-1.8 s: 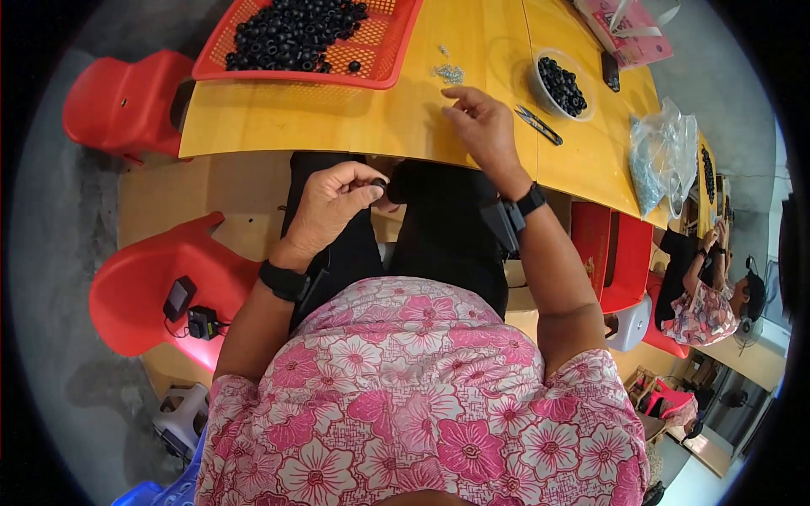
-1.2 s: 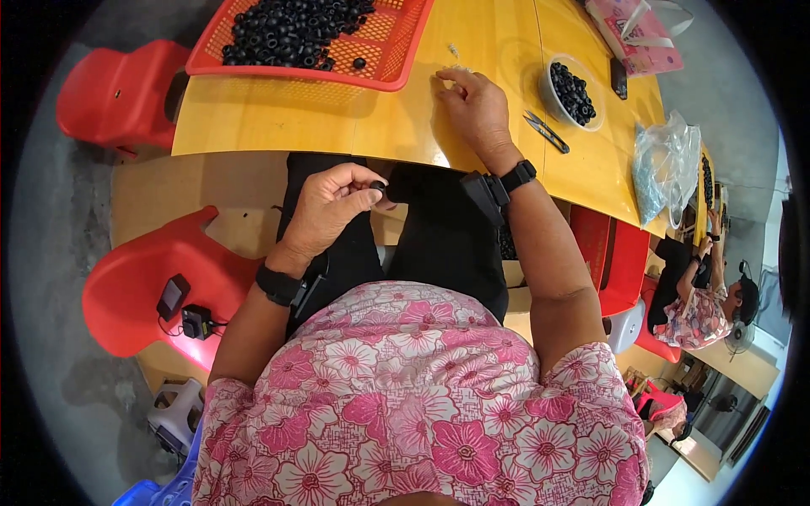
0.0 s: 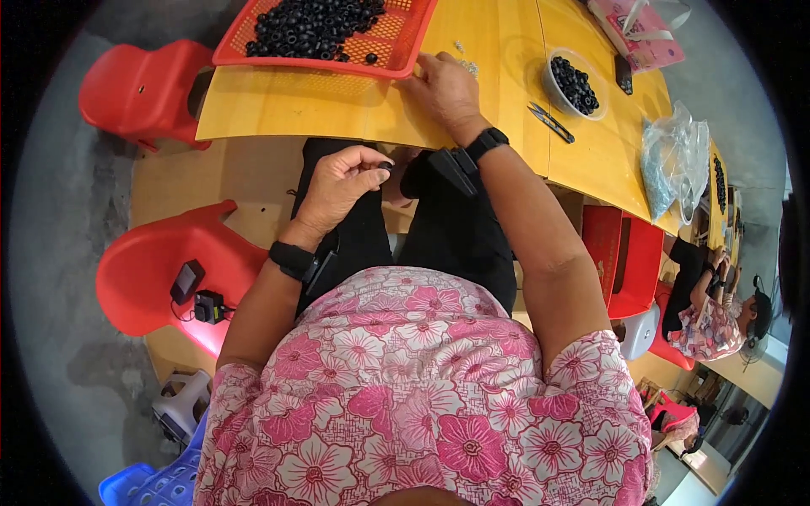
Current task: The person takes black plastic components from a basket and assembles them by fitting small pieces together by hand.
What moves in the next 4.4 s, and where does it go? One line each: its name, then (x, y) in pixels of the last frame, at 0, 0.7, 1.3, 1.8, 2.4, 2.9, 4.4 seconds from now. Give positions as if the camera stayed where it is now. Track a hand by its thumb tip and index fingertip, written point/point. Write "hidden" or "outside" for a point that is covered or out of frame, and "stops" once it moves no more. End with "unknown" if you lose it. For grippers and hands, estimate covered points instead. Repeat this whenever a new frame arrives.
black plastic ring piece: (385, 166) (385, 162) (386, 161) (386, 161) (383, 159) (390, 147) (383, 144)
tiny metal pin: hidden hidden hidden hidden (401, 88) (412, 104) (387, 144)
right hand: (406, 78)/(414, 61) (399, 78)/(406, 71) (400, 79)/(407, 74) (388, 82)/(399, 73) (406, 90)/(409, 86) (416, 105)/(422, 101) (402, 154)/(395, 134)

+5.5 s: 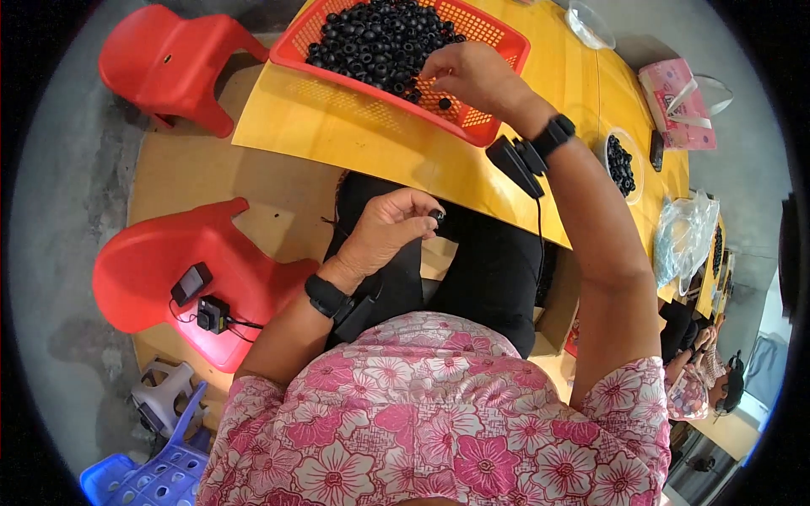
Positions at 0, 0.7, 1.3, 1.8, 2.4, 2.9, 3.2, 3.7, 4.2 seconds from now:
black plastic ring piece: (437, 216) (439, 216) (436, 238) (498, 336) (495, 345) (497, 345) (499, 336) (506, 326) (505, 310)
small black plastic piece: hidden hidden (515, 226) (540, 346) (518, 359) (517, 352) (518, 345) (523, 333) (519, 317)
tiny metal pin: (439, 215) (443, 216) (439, 238) (504, 336) hidden hidden hidden hidden hidden
left hand: (432, 224)/(438, 213) (437, 226)/(442, 215) (430, 248)/(437, 232) (488, 356)/(491, 327) (484, 360)/(490, 337) (490, 361)/(493, 336) (495, 353)/(497, 329) (502, 342)/(502, 319) (494, 321)/(497, 305)
right hand: (436, 79)/(430, 73) (422, 93)/(414, 80) (529, 228)/(514, 210) (550, 352)/(539, 338) (527, 364)/(519, 349) (524, 355)/(521, 347) (524, 347)/(523, 342) (526, 336)/(524, 329) (519, 322)/(520, 312)

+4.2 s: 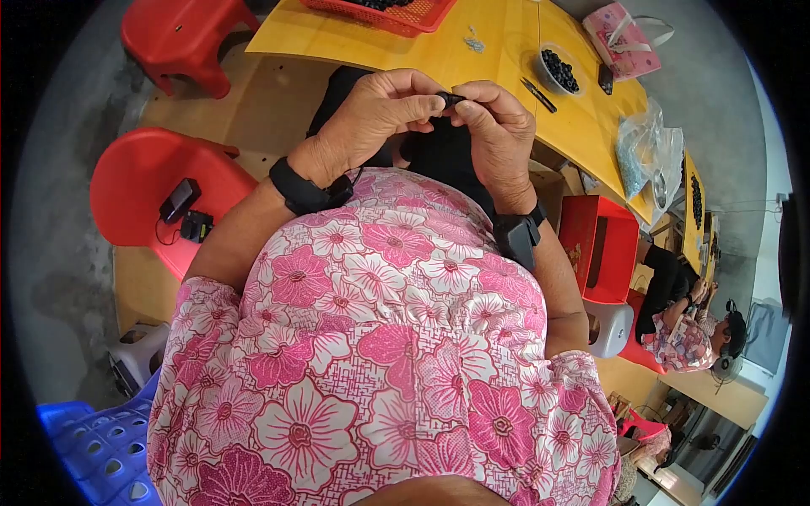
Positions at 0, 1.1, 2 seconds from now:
small black plastic piece: (457, 100) (445, 89) (442, 87)
right hand: (458, 107)/(456, 93) (449, 98)/(445, 82) (455, 84)/(442, 75)

